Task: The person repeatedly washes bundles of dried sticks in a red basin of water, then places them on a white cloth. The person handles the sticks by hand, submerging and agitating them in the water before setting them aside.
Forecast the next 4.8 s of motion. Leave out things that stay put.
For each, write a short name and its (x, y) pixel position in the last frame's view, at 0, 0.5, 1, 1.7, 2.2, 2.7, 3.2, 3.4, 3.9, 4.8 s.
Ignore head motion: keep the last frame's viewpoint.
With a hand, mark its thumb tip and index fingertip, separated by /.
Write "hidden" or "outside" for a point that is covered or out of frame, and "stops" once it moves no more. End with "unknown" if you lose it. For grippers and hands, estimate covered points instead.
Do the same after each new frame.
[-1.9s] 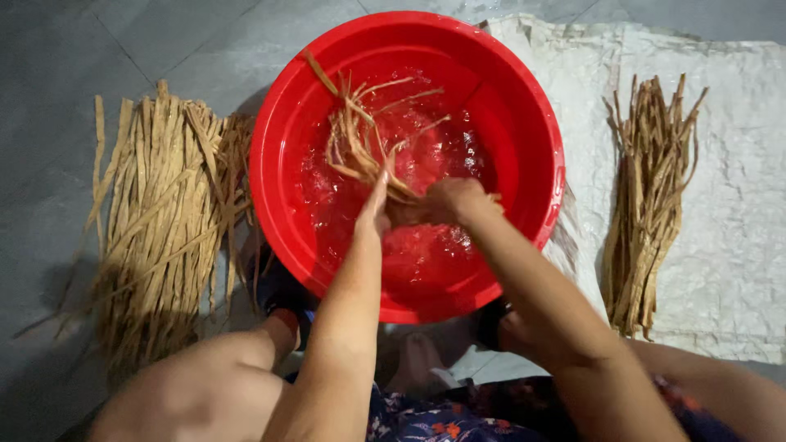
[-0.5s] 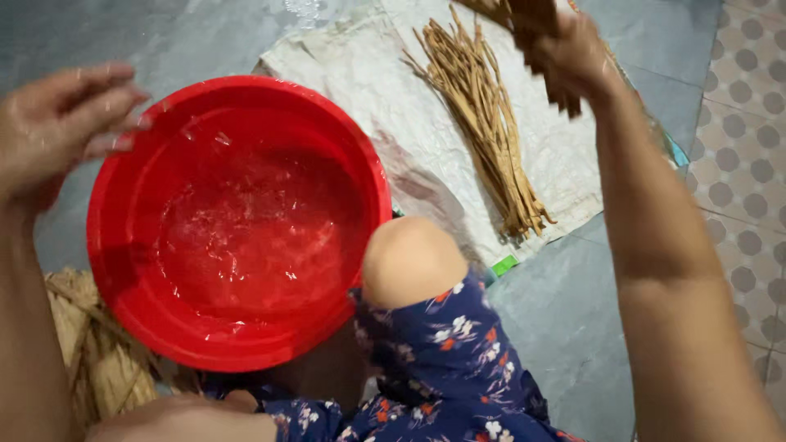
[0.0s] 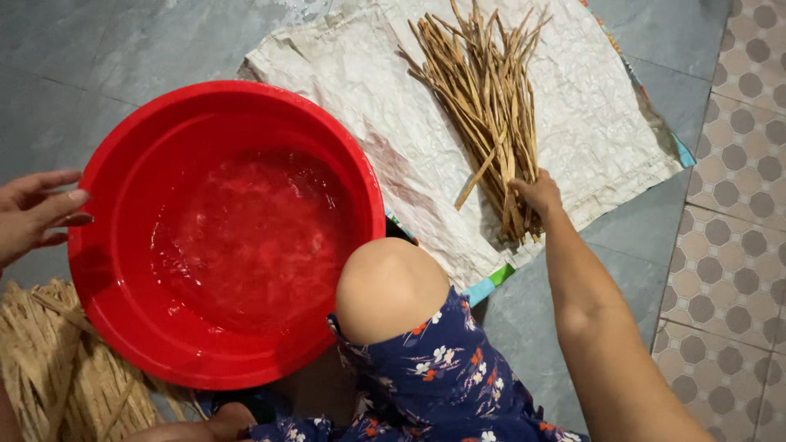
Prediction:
left hand: (85, 194)/(71, 173) (91, 204)/(72, 183) (72, 210)/(54, 188) (55, 217)/(31, 196) outside (37, 388)/(10, 379) (212, 344)/(171, 351) (245, 336)/(195, 336) (185, 349)/(121, 332) (228, 344)/(198, 339)
right hand: (511, 183)/(532, 175) (472, 176)/(533, 157) (504, 191)/(532, 152) (503, 179)/(529, 142) (393, 29)/(383, 3) (244, 145)/(239, 162) (318, 251)/(309, 241) (319, 250)/(311, 242) (329, 252)/(322, 243) (337, 250)/(332, 243)

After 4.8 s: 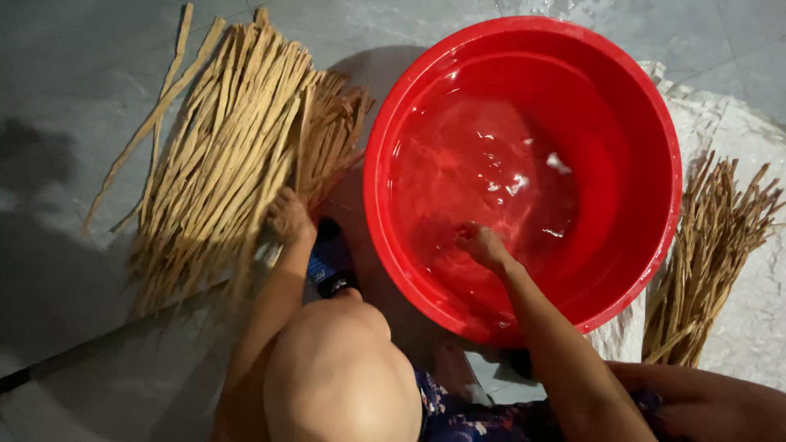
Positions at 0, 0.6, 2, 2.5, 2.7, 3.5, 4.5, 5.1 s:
bundle of pale dried sticks: (273, 190) (134, 162) (473, 133) (476, 148) (462, 153) (514, 197) (472, 139) (485, 117)
left hand: (297, 209)/(283, 182) (188, 180)/(180, 162) (451, 193)/(426, 173) (447, 196)/(438, 167) (432, 193)/(422, 171) (480, 233)/(485, 208) (458, 186)/(446, 180) (451, 163)/(461, 188)
right hand: (459, 243)/(456, 231) (458, 229)/(455, 221) (511, 197)/(524, 179) (440, 235)/(440, 224) (459, 225)/(451, 217) (497, 195)/(495, 194) (505, 183)/(486, 187) (474, 167)/(464, 170)

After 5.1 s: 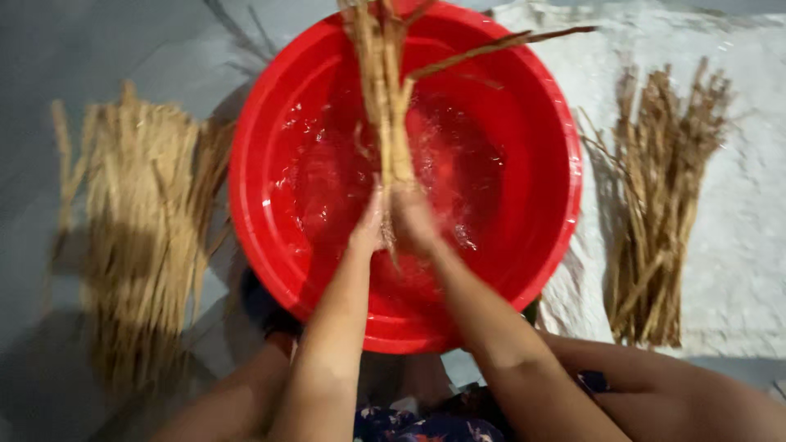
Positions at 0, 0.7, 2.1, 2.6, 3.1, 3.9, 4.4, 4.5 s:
bundle of pale dried sticks: (391, 123) (313, 111) (378, 128) (408, 146) (401, 137) (368, 172) (376, 163) (372, 166)
left hand: (376, 179)/(402, 195) (365, 192)/(379, 181) (392, 189)/(399, 189) (423, 216)/(425, 216) (439, 240)/(438, 241) (377, 169)/(383, 166) (386, 166)/(397, 167) (373, 169)/(386, 170)
right hand: (394, 180)/(391, 182) (346, 199)/(376, 171) (399, 181)/(395, 179) (425, 195)/(419, 205) (417, 207)/(426, 201) (416, 150)/(409, 156) (385, 149)/(388, 146) (374, 161)/(374, 157)

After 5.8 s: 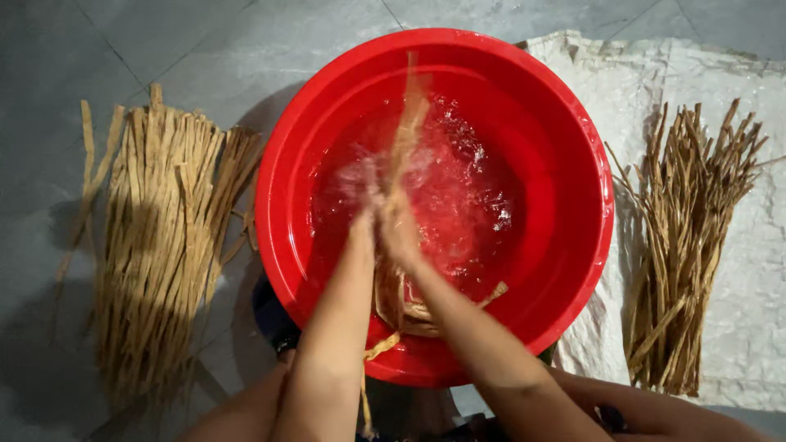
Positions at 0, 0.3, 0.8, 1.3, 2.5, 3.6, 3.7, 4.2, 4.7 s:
bundle of pale dried sticks: (393, 227) (418, 232) (426, 248) (414, 265) (415, 175) (409, 178) (413, 180) (425, 168) (412, 175)
left hand: (373, 177)/(391, 184) (402, 183)/(424, 191) (429, 198)/(440, 206) (423, 194)/(431, 201) (391, 182)/(414, 187) (389, 183)/(395, 181) (394, 197)/(398, 200) (404, 195)/(419, 196) (407, 195)/(409, 198)
right hand: (385, 191)/(394, 179) (418, 170)/(412, 174) (438, 189)/(438, 174) (408, 180)/(414, 158) (419, 176)/(410, 191) (431, 219)/(438, 223) (442, 205)/(446, 208) (433, 198)/(422, 199) (443, 194)/(441, 195)

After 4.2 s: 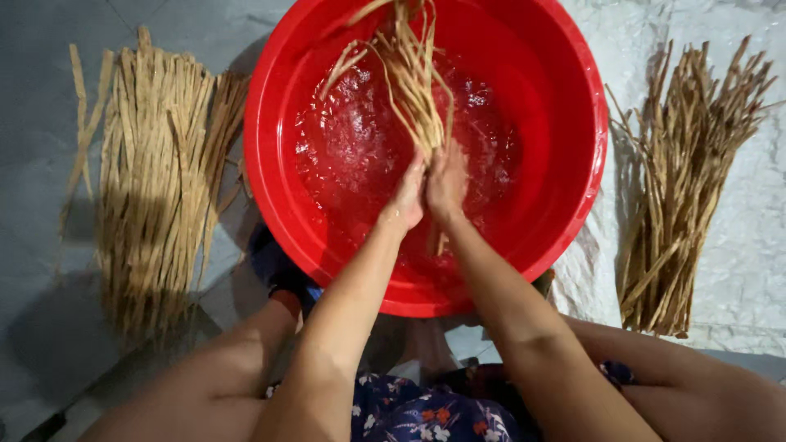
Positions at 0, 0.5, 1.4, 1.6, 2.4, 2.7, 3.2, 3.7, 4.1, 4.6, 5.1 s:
bundle of pale dried sticks: (424, 123) (411, 135) (407, 141) (411, 138) (417, 128) (423, 124) (425, 125) (445, 128) (443, 118) (437, 120) (438, 122)
left hand: (403, 152)/(419, 157) (406, 154)/(409, 160) (410, 167)/(386, 169) (415, 176)/(406, 169) (422, 179)/(417, 181) (401, 184)/(391, 182) (401, 177)/(396, 170) (354, 150)/(345, 110) (366, 169)/(363, 124) (347, 195)/(343, 158) (366, 202)/(359, 176)
right hand: (432, 149)/(421, 154) (442, 151)/(440, 155) (420, 177)/(414, 181) (430, 187)/(431, 198) (416, 204)/(415, 196) (438, 204)/(445, 197) (434, 194)/(432, 192) (453, 192)/(454, 183) (437, 181)/(441, 177) (443, 208)/(455, 208) (441, 210)/(448, 209)

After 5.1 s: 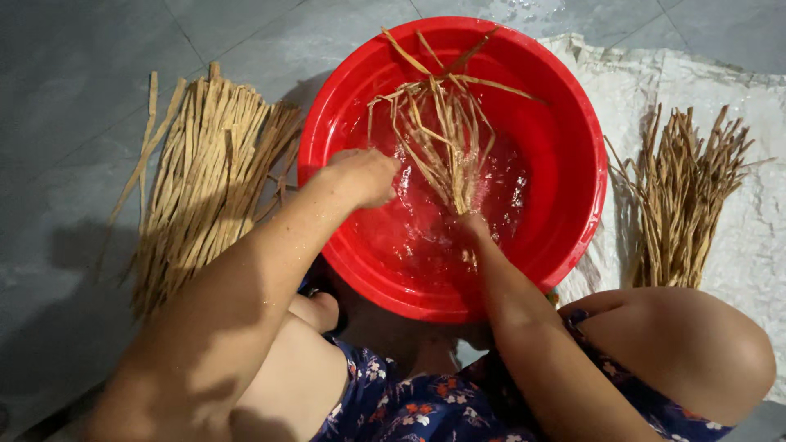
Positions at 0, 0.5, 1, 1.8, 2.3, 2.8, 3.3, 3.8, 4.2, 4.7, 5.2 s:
bundle of pale dried sticks: (448, 153) (437, 146) (437, 146) (433, 157) (433, 157) (435, 158) (409, 161) (456, 152) (423, 165) (536, 116) (572, 118)
left hand: (393, 195)/(387, 176) (392, 177)/(389, 154) (392, 173)/(387, 152) (376, 178)/(371, 159) (378, 176)/(373, 159) (378, 176)/(373, 159) (377, 174)/(379, 154) (374, 192)/(372, 168) (387, 207)/(408, 167) (543, 131)/(547, 97) (483, 75)/(499, 68)
right hand: (448, 231)/(454, 231) (440, 213)/(444, 216) (433, 213)/(439, 218) (438, 213)/(433, 212) (437, 215)/(437, 215) (440, 212)/(443, 230) (396, 235)/(398, 234) (465, 217)/(470, 220) (438, 218)/(448, 219) (560, 140)/(585, 140) (655, 192)/(674, 167)

